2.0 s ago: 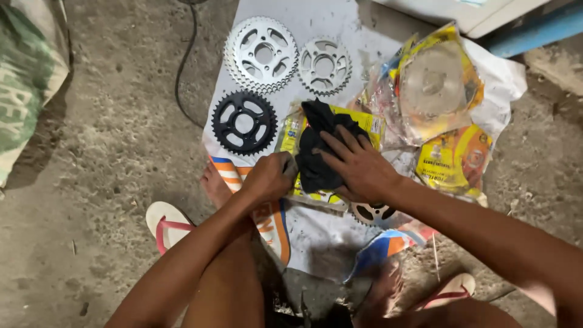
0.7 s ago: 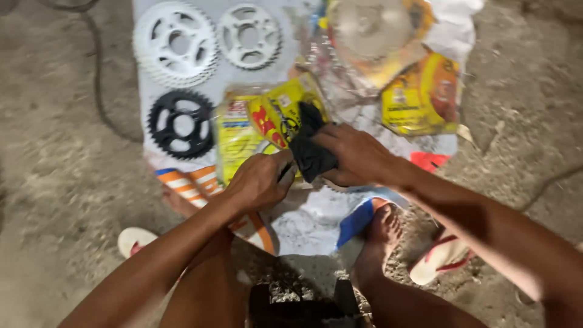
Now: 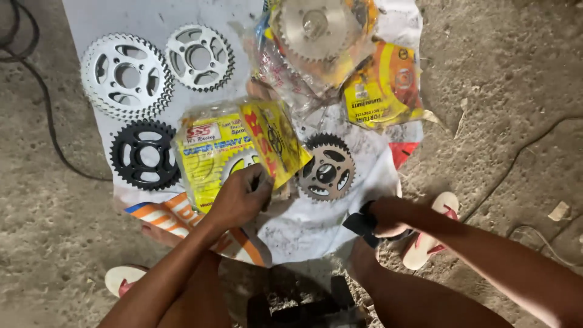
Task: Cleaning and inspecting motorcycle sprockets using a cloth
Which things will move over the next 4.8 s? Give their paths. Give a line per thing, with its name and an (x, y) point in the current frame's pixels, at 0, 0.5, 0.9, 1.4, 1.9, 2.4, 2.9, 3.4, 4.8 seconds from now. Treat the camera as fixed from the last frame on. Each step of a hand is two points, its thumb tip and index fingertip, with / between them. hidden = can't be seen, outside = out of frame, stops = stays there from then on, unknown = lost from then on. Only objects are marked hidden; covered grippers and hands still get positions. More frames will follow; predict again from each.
black cloth: (366, 224) (265, 128) (234, 151) (205, 185) (196, 150) (249, 129) (248, 160) (227, 158) (280, 123)
yellow TSR sprocket packet: (276, 141) (270, 162) (248, 160) (223, 162) (223, 173) (218, 157) (210, 153) (229, 142) (221, 152)
left hand: (271, 185)/(266, 196) (260, 186)/(257, 196) (211, 196)/(215, 206) (166, 180)/(174, 186) (170, 180)/(176, 187) (170, 175)/(174, 185) (172, 174)/(173, 183) (186, 170)/(180, 178) (180, 164)/(184, 165)
right hand: (378, 235)/(381, 231) (281, 155)/(272, 125) (269, 183)/(234, 166) (228, 218)/(200, 201) (225, 184)/(190, 161) (260, 163)/(247, 135) (264, 201)/(236, 178) (234, 200)/(209, 178) (267, 123)/(281, 127)

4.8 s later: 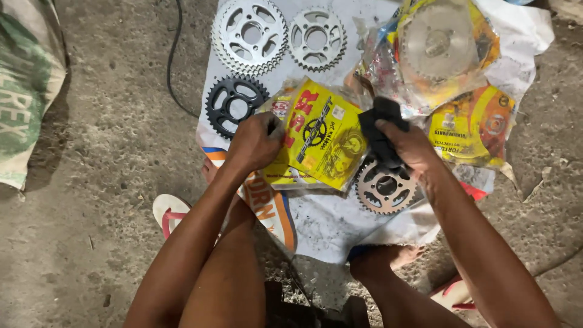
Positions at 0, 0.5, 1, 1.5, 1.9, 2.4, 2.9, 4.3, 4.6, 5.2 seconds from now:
black cloth: (383, 129) (403, 127) (396, 139) (313, 131) (305, 143) (322, 136) (331, 106) (331, 99) (334, 107) (330, 112)
yellow TSR sprocket packet: (321, 135) (326, 125) (317, 141) (311, 139) (308, 137) (312, 139) (305, 138) (308, 136) (308, 142) (310, 132)
left hand: (280, 131)/(281, 132) (282, 126)/(290, 120) (264, 141)/(266, 129) (274, 161)/(268, 167) (271, 164)/(267, 172) (277, 164)/(270, 174) (277, 162)/(267, 172) (275, 161)/(268, 167) (277, 167)/(269, 178) (296, 224)/(283, 218)
right hand: (372, 124)/(379, 133) (393, 140)/(403, 127) (384, 157)/(400, 128) (324, 173)/(301, 142) (316, 191)/(292, 158) (333, 177)/(314, 146) (329, 146)/(316, 110) (324, 141)/(321, 101) (322, 150)/(318, 107) (315, 160)/(307, 121)

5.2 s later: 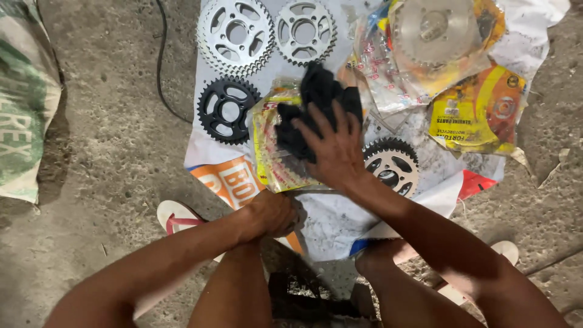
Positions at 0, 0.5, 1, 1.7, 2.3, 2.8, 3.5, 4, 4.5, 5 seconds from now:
black cloth: (319, 111) (314, 114) (312, 114) (310, 113) (308, 115) (335, 119) (334, 117) (337, 121) stops
white tarpaulin sheet: (355, 105) (357, 103) (349, 106) (354, 102) (353, 104) (350, 112) (346, 106) (344, 107) (343, 111) (347, 111)
left hand: (295, 223)/(282, 218) (250, 216)/(244, 223) (268, 219)/(257, 227) (246, 192)/(240, 195) (249, 178)/(240, 175) (330, 152)/(326, 104) (333, 145)/(321, 117) (334, 148)/(322, 119) stops
right hand: (307, 161)/(295, 123) (307, 161)/(294, 127) (314, 164)/(295, 131) (312, 163)/(294, 130) (310, 164)/(293, 130) (342, 149)/(330, 124) (395, 220)/(403, 223) (424, 255)/(435, 249) (422, 255)/(424, 244) (423, 248)/(429, 241)

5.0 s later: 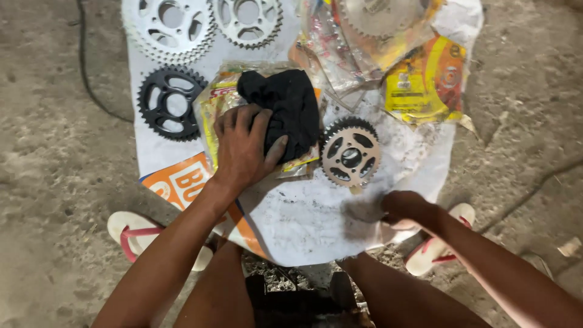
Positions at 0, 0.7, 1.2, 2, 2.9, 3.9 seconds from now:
black cloth: (284, 111) (281, 116) (277, 113) (258, 130) (267, 118) (234, 137)
left hand: (287, 140)/(271, 112) (284, 143)/(266, 115) (282, 141)/(265, 110) (227, 102)/(223, 97) (225, 120)/(206, 93) (187, 119)/(190, 115)
right hand: (384, 221)/(388, 213) (242, 228)/(252, 230) (236, 233)/(236, 238) (261, 160)/(246, 131) (265, 146)/(248, 117) (243, 165)/(210, 140)

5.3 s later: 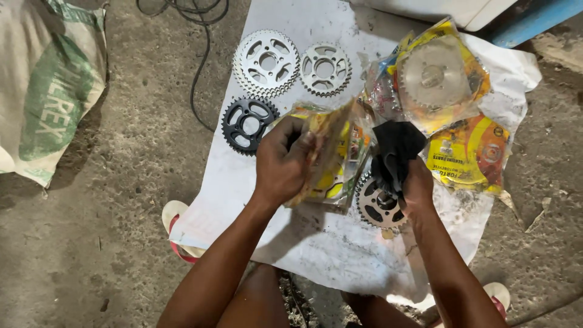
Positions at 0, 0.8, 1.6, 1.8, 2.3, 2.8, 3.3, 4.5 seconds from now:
black cloth: (395, 155) (395, 146) (328, 144) (332, 132) (332, 148) (350, 166) (359, 170) (360, 168)
yellow TSR sprocket packet: (326, 150) (315, 156) (313, 156) (315, 155) (322, 158) (332, 162) stops
orange and yellow Fortune sprocket packet: (467, 153) (467, 153) (467, 153) (467, 153) (467, 153) (467, 153) (499, 159) outside
left hand: (311, 137)/(316, 142) (292, 155)/(278, 136) (292, 163)/(281, 137) (292, 167)/(281, 139) (300, 171)/(289, 144) (354, 187)/(363, 163) stops
right hand: (407, 158)/(398, 155) (405, 151)/(398, 147) (330, 167)/(326, 149) (323, 155)/(322, 151) (324, 178)/(323, 159) (368, 190)/(373, 166) (456, 182)/(460, 177) outside

